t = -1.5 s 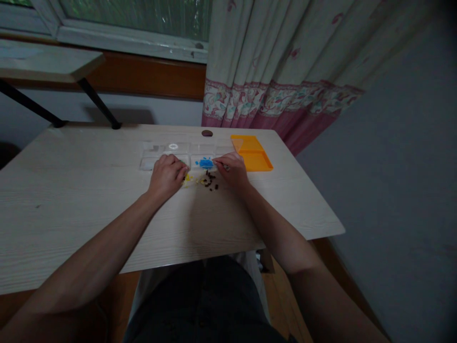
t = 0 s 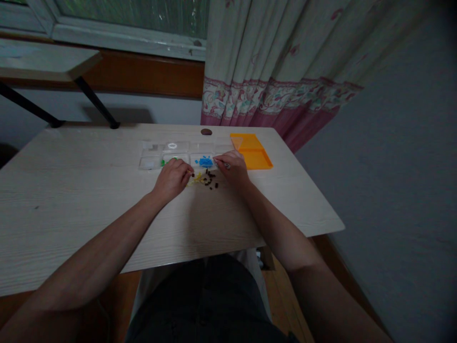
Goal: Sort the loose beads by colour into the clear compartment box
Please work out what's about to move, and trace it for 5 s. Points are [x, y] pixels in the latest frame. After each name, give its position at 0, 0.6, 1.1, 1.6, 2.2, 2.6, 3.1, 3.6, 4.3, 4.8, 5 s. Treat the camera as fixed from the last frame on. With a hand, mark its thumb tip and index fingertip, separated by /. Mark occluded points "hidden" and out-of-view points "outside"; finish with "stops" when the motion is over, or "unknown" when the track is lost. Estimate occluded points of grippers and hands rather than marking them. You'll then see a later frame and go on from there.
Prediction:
left hand: [191, 173]/[191, 173] [194, 176]/[192, 174] [194, 174]/[192, 174] [193, 178]/[194, 174] [191, 179]/[194, 176] [194, 178]/[193, 177] [193, 169]/[190, 171] [197, 170]/[192, 177] [183, 171]/[183, 173] [182, 179]/[184, 176] [184, 178]/[184, 177]
right hand: [216, 160]/[214, 161] [215, 160]/[212, 161] [212, 162]/[210, 162] [213, 162]/[211, 162] [213, 162]/[211, 162] [213, 161]/[211, 162] [208, 166]/[206, 166] [199, 176]/[197, 175] [224, 158]/[222, 160] stops

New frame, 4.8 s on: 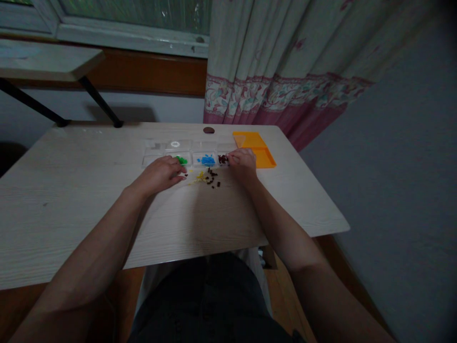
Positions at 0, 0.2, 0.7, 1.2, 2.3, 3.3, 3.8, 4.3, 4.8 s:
dark brown bead: [186, 174] [186, 175] [194, 176] [200, 171] hidden hidden hidden hidden hidden
dark brown bead: hidden hidden hidden hidden [209, 182] [204, 175] [203, 171] [203, 171] [220, 156]
left hand: [184, 177]/[186, 175] [186, 177]/[187, 175] [194, 178]/[193, 177] [199, 171]/[196, 175] [207, 185]/[209, 182] [203, 174]/[202, 175] [201, 171]/[200, 173] [201, 171]/[201, 172] [205, 180]/[208, 176]
right hand: [228, 154]/[226, 157] [228, 154]/[226, 157] [219, 159]/[218, 162] [203, 173]/[199, 171] [231, 153]/[229, 154] [213, 164]/[210, 163] [207, 171]/[204, 171] [206, 172]/[205, 172] [224, 155]/[223, 157]

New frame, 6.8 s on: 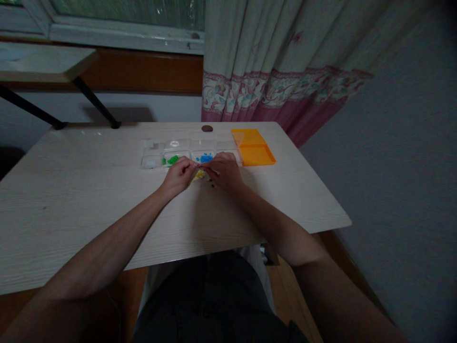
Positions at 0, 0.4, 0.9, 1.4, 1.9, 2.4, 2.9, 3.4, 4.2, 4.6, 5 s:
dark brown bead: hidden hidden hidden [208, 177] [204, 171] [201, 167] [220, 153] hidden hidden hidden hidden
dark brown bead: hidden hidden hidden hidden hidden hidden hidden [215, 172] [214, 171] [219, 158] hidden
left hand: [196, 165]/[197, 171] [197, 165]/[202, 165] [208, 183]/[212, 176] [208, 182]/[207, 180] [203, 173]/[202, 173] [199, 167]/[197, 173] [201, 173]/[204, 173] [207, 181]/[211, 171] [203, 180]/[205, 179] [202, 176]/[205, 171] [207, 171]/[205, 169]
right hand: [202, 168]/[201, 167] [206, 165]/[204, 165] [228, 151]/[226, 152] [227, 152]/[225, 153] [209, 167]/[206, 165] [202, 172]/[200, 170] [222, 152]/[221, 153] [225, 153]/[223, 154] [216, 173]/[216, 172] [220, 158]/[221, 158] [223, 156]/[223, 154]

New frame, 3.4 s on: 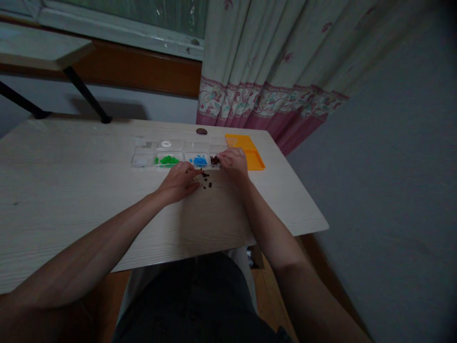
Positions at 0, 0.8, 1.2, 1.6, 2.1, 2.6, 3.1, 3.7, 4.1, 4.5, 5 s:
dark brown bead: [207, 174] [206, 174] [212, 161] hidden hidden hidden hidden hidden hidden hidden hidden
dark brown bead: hidden hidden [202, 170] [201, 169] [200, 168] [198, 164] [207, 160] hidden hidden hidden hidden
left hand: [198, 183]/[203, 173] [195, 182]/[197, 181] [194, 178]/[197, 173] [200, 173]/[198, 171] [199, 170]/[199, 172] [200, 165]/[195, 169] [199, 169]/[198, 171] [200, 175]/[199, 174] [202, 178]/[201, 174] [203, 176]/[200, 175] [197, 166]/[196, 170]
right hand: [218, 156]/[216, 157] [207, 175]/[208, 175] [213, 161]/[213, 161] [216, 159]/[216, 157] [214, 160]/[213, 159] [201, 169]/[197, 162] [207, 161]/[207, 161] [218, 156]/[218, 157] [219, 154]/[218, 156] [215, 156]/[213, 158] [203, 166]/[201, 165]

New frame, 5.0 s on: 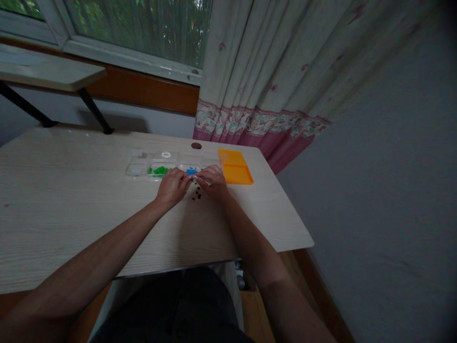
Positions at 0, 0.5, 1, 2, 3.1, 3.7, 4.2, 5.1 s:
left hand: [190, 177]/[189, 181] [190, 176]/[189, 181] [192, 185]/[194, 182] [192, 186]/[190, 185] [190, 176]/[189, 179] [190, 180]/[193, 178] [195, 190]/[199, 185] [196, 185]/[194, 186]
right hand: [194, 178]/[194, 177] [193, 180]/[192, 180] [214, 169]/[213, 170] [208, 168]/[207, 170] [193, 177]/[192, 178] [216, 168]/[214, 169] [212, 168]/[210, 169] [207, 168]/[205, 170]

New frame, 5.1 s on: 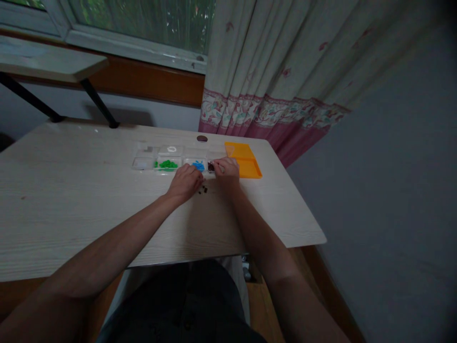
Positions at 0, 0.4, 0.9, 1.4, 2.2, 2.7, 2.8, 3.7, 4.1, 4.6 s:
dark brown bead: [203, 179] [197, 168] [209, 162] hidden hidden hidden hidden hidden hidden hidden
dark brown bead: [204, 187] [204, 187] [204, 187] [204, 187] [198, 174] [195, 171] [195, 171] hidden hidden hidden
dark brown bead: [200, 192] [200, 192] [200, 192] [200, 192] [200, 192] [200, 192] [200, 192] [200, 192] [200, 190] [198, 179]
left hand: [202, 179]/[200, 180] [195, 166]/[195, 170] [196, 169]/[199, 172] [199, 178]/[200, 179] [199, 174]/[196, 175] [196, 169]/[193, 176] [195, 168]/[193, 175] [198, 191]/[201, 188] [198, 190]/[199, 190] [197, 179]/[196, 181]
right hand: [213, 162]/[211, 164] [197, 172]/[196, 167] [210, 163]/[210, 164] [221, 160]/[219, 163] [209, 166]/[207, 167] [197, 173]/[194, 173] [197, 173]/[195, 173] [218, 161]/[217, 164] [218, 161]/[216, 164] [210, 164]/[208, 166]

